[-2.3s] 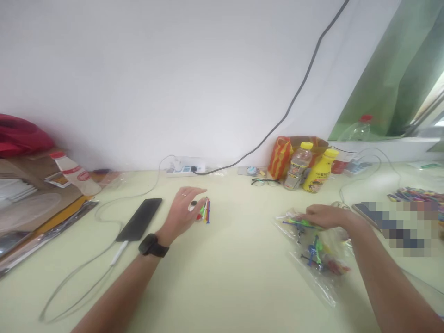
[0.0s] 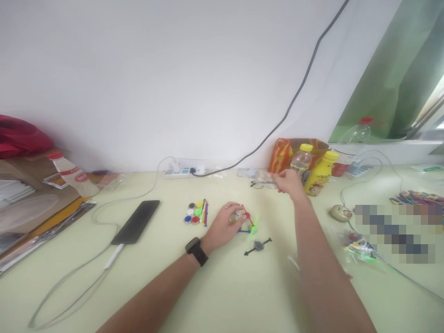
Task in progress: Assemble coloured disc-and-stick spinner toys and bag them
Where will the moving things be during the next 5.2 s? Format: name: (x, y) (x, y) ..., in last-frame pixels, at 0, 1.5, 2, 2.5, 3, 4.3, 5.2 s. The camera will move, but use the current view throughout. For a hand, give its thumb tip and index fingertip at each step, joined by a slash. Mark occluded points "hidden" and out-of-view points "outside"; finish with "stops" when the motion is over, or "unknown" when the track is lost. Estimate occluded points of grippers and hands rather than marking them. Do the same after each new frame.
red disc: (247, 216) (247, 216) (246, 206) (225, 188) (223, 206) stops
red stick: (248, 217) (249, 218) (250, 211) (227, 187) (242, 211) stops
yellow disc: hidden (231, 223) (231, 223) (231, 223) (231, 223) (223, 189) (215, 211)
yellow stick: hidden (229, 222) (229, 222) (229, 222) (229, 222) (225, 189) hidden
blue disc: hidden (237, 229) (237, 229) (237, 229) (237, 229) (237, 229) (232, 210)
blue stick: (244, 231) (244, 231) (244, 231) (244, 231) (244, 231) (244, 231) (229, 210)
left hand: (247, 216)/(248, 212) (226, 200)/(223, 199) (221, 204)/(220, 200) (231, 197)/(228, 196) (225, 211)/(227, 211) (223, 200)/(220, 200) (220, 198)/(218, 199)
right hand: (273, 175)/(276, 179) (228, 198)/(226, 197) (248, 211)/(246, 208) (228, 191)/(227, 193) (236, 217)/(238, 214) (226, 194)/(224, 195) (229, 217)/(233, 213)

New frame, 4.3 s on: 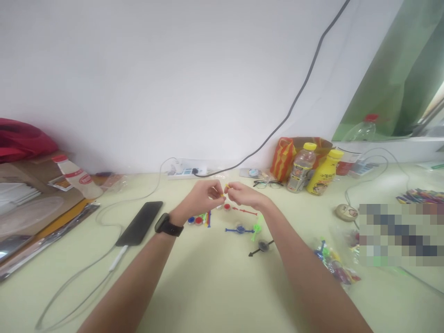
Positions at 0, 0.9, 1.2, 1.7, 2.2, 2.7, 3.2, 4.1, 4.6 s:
yellow disc: (226, 190) (218, 212) stops
yellow stick: (228, 189) hidden hidden hidden hidden hidden hidden (239, 205) (239, 205)
blue disc: (240, 229) (235, 210) (225, 189) (228, 189) (227, 215) (225, 210) stops
blue stick: (239, 230) (235, 210) (226, 193) (230, 192) (238, 203) (238, 208) stops
green disc: (257, 228) (257, 228) (257, 228) (257, 228) (257, 228) (257, 228) (257, 228) (226, 191) (226, 230)
green stick: (257, 229) (257, 229) (257, 229) (257, 229) (257, 229) (257, 229) (257, 229) (229, 191) (246, 203)
left hand: (226, 200)/(223, 200) (223, 198)/(221, 199) (230, 196)/(228, 191) (229, 197)/(228, 197) (231, 221)/(232, 218) (230, 214)/(232, 206) (229, 213)/(231, 206) (230, 202)/(225, 202) (223, 237)/(225, 234)
right hand: (229, 195)/(226, 195) (233, 217)/(236, 213) (222, 191)/(228, 190) (229, 191)/(228, 191) (242, 198)/(237, 194) (237, 210)/(238, 202) (239, 210)/(240, 208) (232, 194)/(228, 195) (246, 199)/(244, 186)

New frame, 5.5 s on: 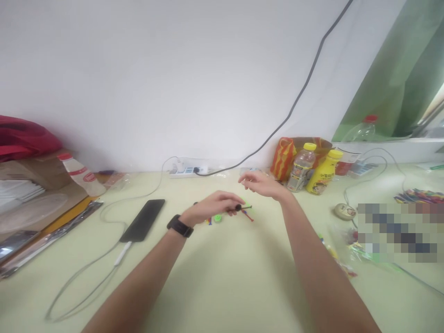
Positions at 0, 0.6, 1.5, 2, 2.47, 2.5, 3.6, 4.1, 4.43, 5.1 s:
red stick: (248, 216) (248, 216) (248, 216) (248, 216) (248, 216) (248, 216) (249, 217) (244, 211) (242, 210) (231, 218)
blue stick: (240, 206) (240, 206) (240, 206) (240, 206) (240, 206) (240, 206) hidden (246, 214) (245, 213) (231, 221)
green stick: (246, 202) (246, 202) (246, 202) (246, 202) (246, 202) (246, 202) hidden hidden hidden (233, 218)
black disc: (238, 208) (227, 188) (227, 191) (228, 200) (229, 220) (229, 219) hidden (224, 217) stops
black stick: (242, 208) (228, 189) (229, 188) (238, 183) (246, 200) (246, 201) hidden hidden hidden hidden
left hand: (240, 203)/(246, 206) (226, 185)/(228, 189) (230, 191)/(229, 192) (237, 207)/(235, 206) (232, 229)/(233, 230) (232, 227)/(233, 228) (237, 213)/(244, 215) (225, 201)/(228, 195) (226, 212)/(228, 200) (204, 200)/(202, 200)
right hand: (243, 184)/(239, 185) (231, 188)/(224, 188) (228, 194)/(232, 191) (240, 189)/(233, 188) (247, 202)/(244, 202) (246, 204)/(244, 204) (248, 217)/(251, 215) (242, 205)/(242, 204) (238, 202)/(243, 200) (232, 216)/(233, 213)

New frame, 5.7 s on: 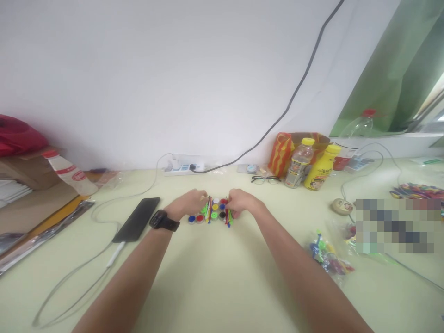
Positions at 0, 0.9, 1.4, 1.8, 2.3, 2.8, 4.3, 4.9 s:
clear plastic bag: (328, 256) (328, 256) (296, 240) (277, 230) (271, 199) (278, 166) hidden hidden
blue disc: hidden hidden hidden (274, 220) (266, 200) (249, 202) hidden (256, 194)
blue stick: hidden hidden hidden (274, 220) (266, 199) (250, 202) hidden (257, 197)
yellow disc: hidden hidden hidden hidden (275, 195) (268, 200) stops
red disc-and-stick spinner: hidden hidden hidden (286, 231) (271, 208) (263, 215) stops
left hand: (210, 199)/(206, 199) (191, 220)/(198, 193) (223, 226)/(226, 216) (251, 251)/(252, 243) (248, 248)/(251, 243) (247, 249)/(250, 243) (240, 203)/(241, 204) (241, 202)/(232, 213)
right hand: (228, 212)/(229, 211) (235, 198)/(238, 196) unknown

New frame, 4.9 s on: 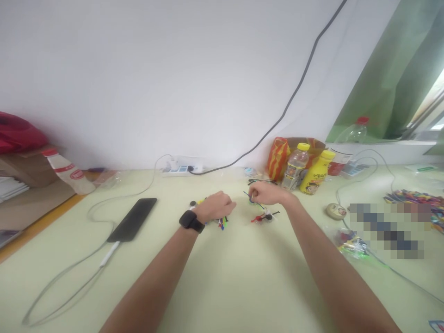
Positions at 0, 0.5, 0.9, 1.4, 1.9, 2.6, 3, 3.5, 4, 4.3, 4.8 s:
blue disc: (251, 197) (238, 190) (234, 195) (229, 204) stops
blue stick: (253, 200) (238, 195) (240, 191) (247, 206) stops
green disc: (252, 202) (252, 202) (249, 198) (245, 193) (240, 188) (234, 203) (235, 203) stops
green stick: (252, 204) (252, 204) (249, 199) (245, 194) (242, 188) (252, 201) stops
yellow disc: (262, 203) (262, 203) (262, 203) (262, 203) (262, 203) (262, 203) (266, 201) (266, 197) (260, 186) (238, 182) (238, 184)
yellow stick: hidden hidden hidden hidden hidden hidden (266, 202) (266, 198) (259, 187) (238, 181) (239, 184)
left hand: (236, 205)/(227, 215) (241, 195)/(242, 193) (238, 203)/(236, 203) (231, 208)/(232, 203) (243, 193)/(244, 193) (235, 207)/(236, 203) (237, 205)/(238, 203) (232, 205)/(236, 199) (234, 193)/(235, 187) (242, 182)/(242, 177) (242, 190)/(241, 183)
right hand: (255, 202)/(252, 199) (240, 195)/(241, 193) (244, 197)/(240, 196) (259, 202)/(256, 200) (242, 190)/(242, 193) (259, 199)/(259, 194) (268, 199)/(263, 196) (272, 194)/(265, 191) (261, 190)/(257, 187) (240, 185)/(239, 182) (239, 187)/(240, 186)

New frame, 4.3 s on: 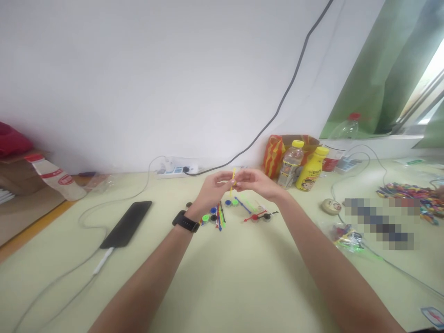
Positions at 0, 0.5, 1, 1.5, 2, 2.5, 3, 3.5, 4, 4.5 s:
yellow disc: (233, 182) (233, 183) (231, 200) (228, 210) (229, 209) (229, 209) (229, 209) (229, 209) hidden hidden
yellow stick: (233, 180) (235, 183) (239, 190) (241, 193) (242, 195) (244, 197) hidden hidden hidden hidden
white disc: hidden hidden hidden (263, 206) (266, 204) (269, 201) (236, 182) (237, 187) (238, 200) (240, 212)
white stick: hidden hidden hidden (265, 206) (268, 206) (271, 203) (237, 182) (237, 184) (245, 191) hidden
left hand: (238, 181)/(238, 177) (238, 190)/(237, 182) (237, 206)/(233, 206) (228, 216)/(232, 212) (231, 209)/(233, 202) (232, 204)/(233, 197) (245, 190)/(245, 185) (241, 190)/(244, 188) (240, 206)/(237, 206) (243, 218)/(242, 219)
right hand: (236, 185)/(235, 182) (235, 186)/(236, 186) (243, 192)/(238, 193) (263, 210)/(262, 204) (268, 209)/(270, 207) (270, 203)/(273, 201) (235, 188)/(240, 184) (240, 189)/(238, 183) (250, 194)/(244, 191) (243, 204)/(244, 197)

